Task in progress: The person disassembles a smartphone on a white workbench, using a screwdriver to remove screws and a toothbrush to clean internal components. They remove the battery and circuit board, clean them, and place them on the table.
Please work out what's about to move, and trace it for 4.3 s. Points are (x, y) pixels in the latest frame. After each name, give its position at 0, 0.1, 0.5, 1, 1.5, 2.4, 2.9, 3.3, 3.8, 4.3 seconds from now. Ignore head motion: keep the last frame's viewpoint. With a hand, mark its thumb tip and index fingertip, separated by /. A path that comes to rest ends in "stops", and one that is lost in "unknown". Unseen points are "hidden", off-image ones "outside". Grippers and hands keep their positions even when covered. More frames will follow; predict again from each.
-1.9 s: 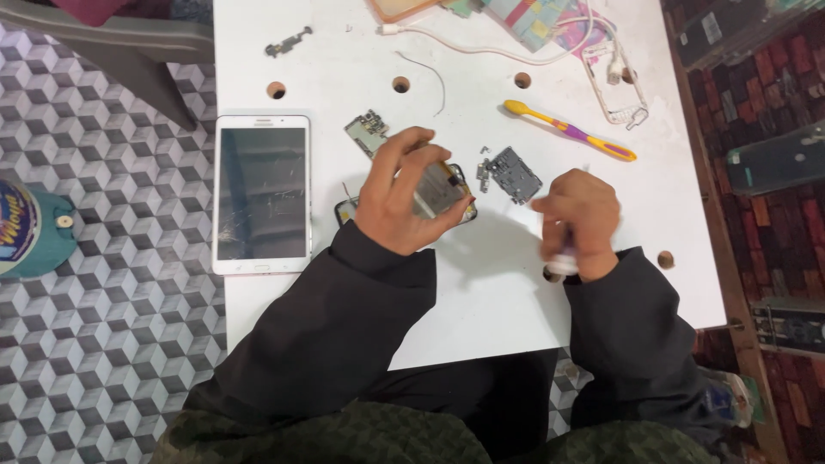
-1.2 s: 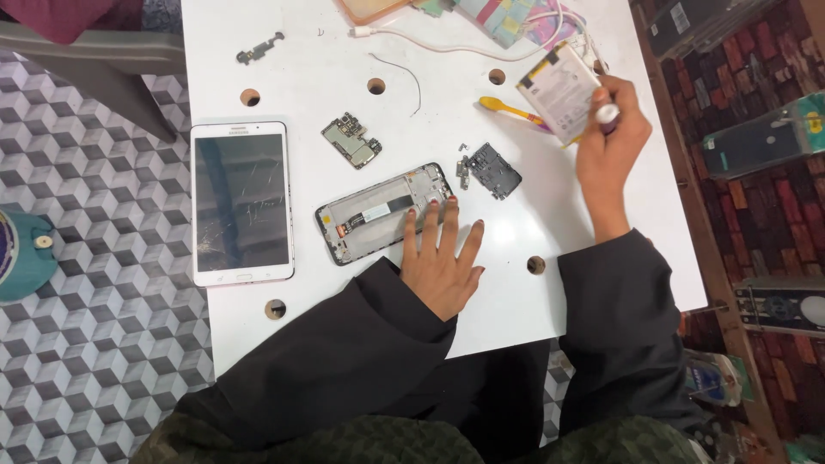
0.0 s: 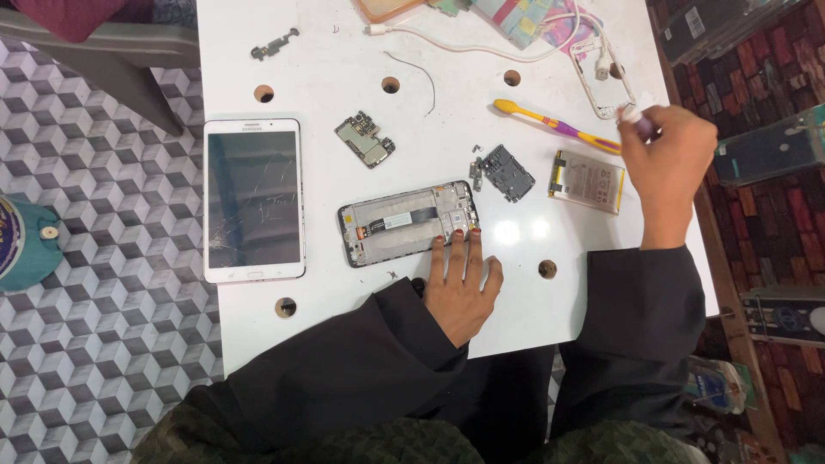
purple screwdriver with white cap: (637, 122) (662, 121) (557, 149) (567, 137) (428, 194) (428, 199) (436, 200) (434, 196) (438, 196) (452, 189)
yellow and purple toothbrush: (561, 126) (561, 126) (561, 126) (553, 106) (404, 165) (401, 171) (404, 177) (406, 165) (406, 171) (421, 163)
main circuit board with metal shields: (365, 139) (365, 139) (365, 139) (365, 139) (365, 139) (366, 141) (371, 146) (371, 148) (371, 150) (374, 153)
left hand: (489, 282)/(489, 259) (491, 282)/(490, 259) (496, 283)/(490, 259) (487, 282)/(489, 259) (466, 254)/(451, 271) (369, 167)/(342, 136) (388, 165)/(352, 143) (378, 169)/(347, 127) (374, 177)/(346, 119) (358, 185)/(334, 90)
right hand: (626, 122)/(633, 133) (637, 109)/(626, 123) (528, 150)/(530, 129) (562, 124)/(561, 100) (424, 177)/(413, 146) (434, 192)/(411, 170) (443, 196)/(415, 169) (435, 194)/(413, 161) (437, 199)/(413, 163) (446, 190)/(426, 156)

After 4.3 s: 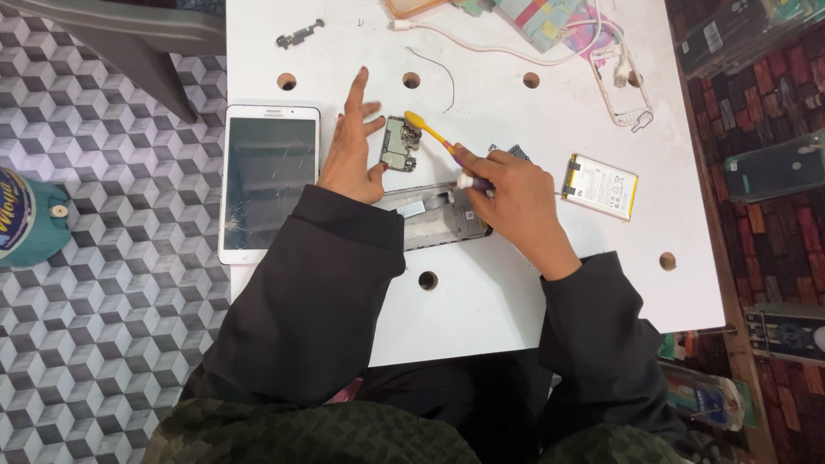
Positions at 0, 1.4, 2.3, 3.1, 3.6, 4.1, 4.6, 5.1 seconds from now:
purple screwdriver with white cap: (473, 183) (496, 186) (474, 183) (504, 176) (499, 184) (486, 181) stops
yellow and purple toothbrush: (454, 151) (468, 159) (445, 159) (471, 152) (461, 162) stops
left hand: (380, 175)/(367, 80) (364, 153)/(388, 146) (395, 171)/(388, 111) (360, 181)/(396, 115) (361, 177)/(396, 89) (367, 171)/(398, 90) (392, 177)/(403, 88) (366, 168)/(403, 92)
right hand: (467, 184)/(451, 150) (486, 189)/(469, 153) (474, 192)/(443, 154) (511, 182)/(475, 152) (504, 188)/(468, 160) (490, 186)/(457, 151) (487, 188)/(454, 160) (498, 186)/(460, 157)

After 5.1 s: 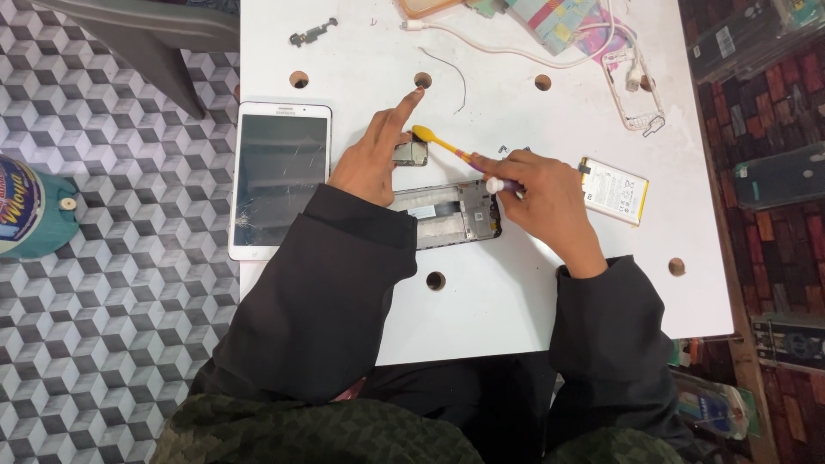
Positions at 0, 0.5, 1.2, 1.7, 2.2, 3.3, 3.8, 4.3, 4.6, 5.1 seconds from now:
purple screwdriver with white cap: (504, 186) (504, 185) (503, 180) (492, 179) (510, 174) (551, 163) (525, 170) (528, 164) (552, 154) (534, 159)
yellow and purple toothbrush: (469, 160) (469, 162) (466, 149) (465, 144) (483, 134) (561, 127) stops
main circuit board with metal shields: (407, 152) (408, 151) (408, 149) (405, 145) (406, 146) (400, 135) stops
small narrow circuit board: hidden hidden hidden hidden hidden (507, 171) (506, 169) (513, 165) (509, 158) (506, 149)
left hand: (378, 167)/(417, 92) (371, 171)/(425, 108) (383, 159)/(405, 164) (375, 164)/(399, 170) (379, 159)/(399, 168) (487, 311)/(478, 306) (482, 313)/(485, 306) (481, 307)/(486, 301) stops
right hand: (510, 188)/(472, 158) (509, 189)/(472, 157) (507, 185)/(473, 150) (499, 185)/(465, 148) (512, 170)/(484, 142) (523, 171)/(531, 145) (508, 189)/(508, 160) (518, 173)/(524, 154) (537, 156)/(547, 140) (522, 164)/(531, 151)

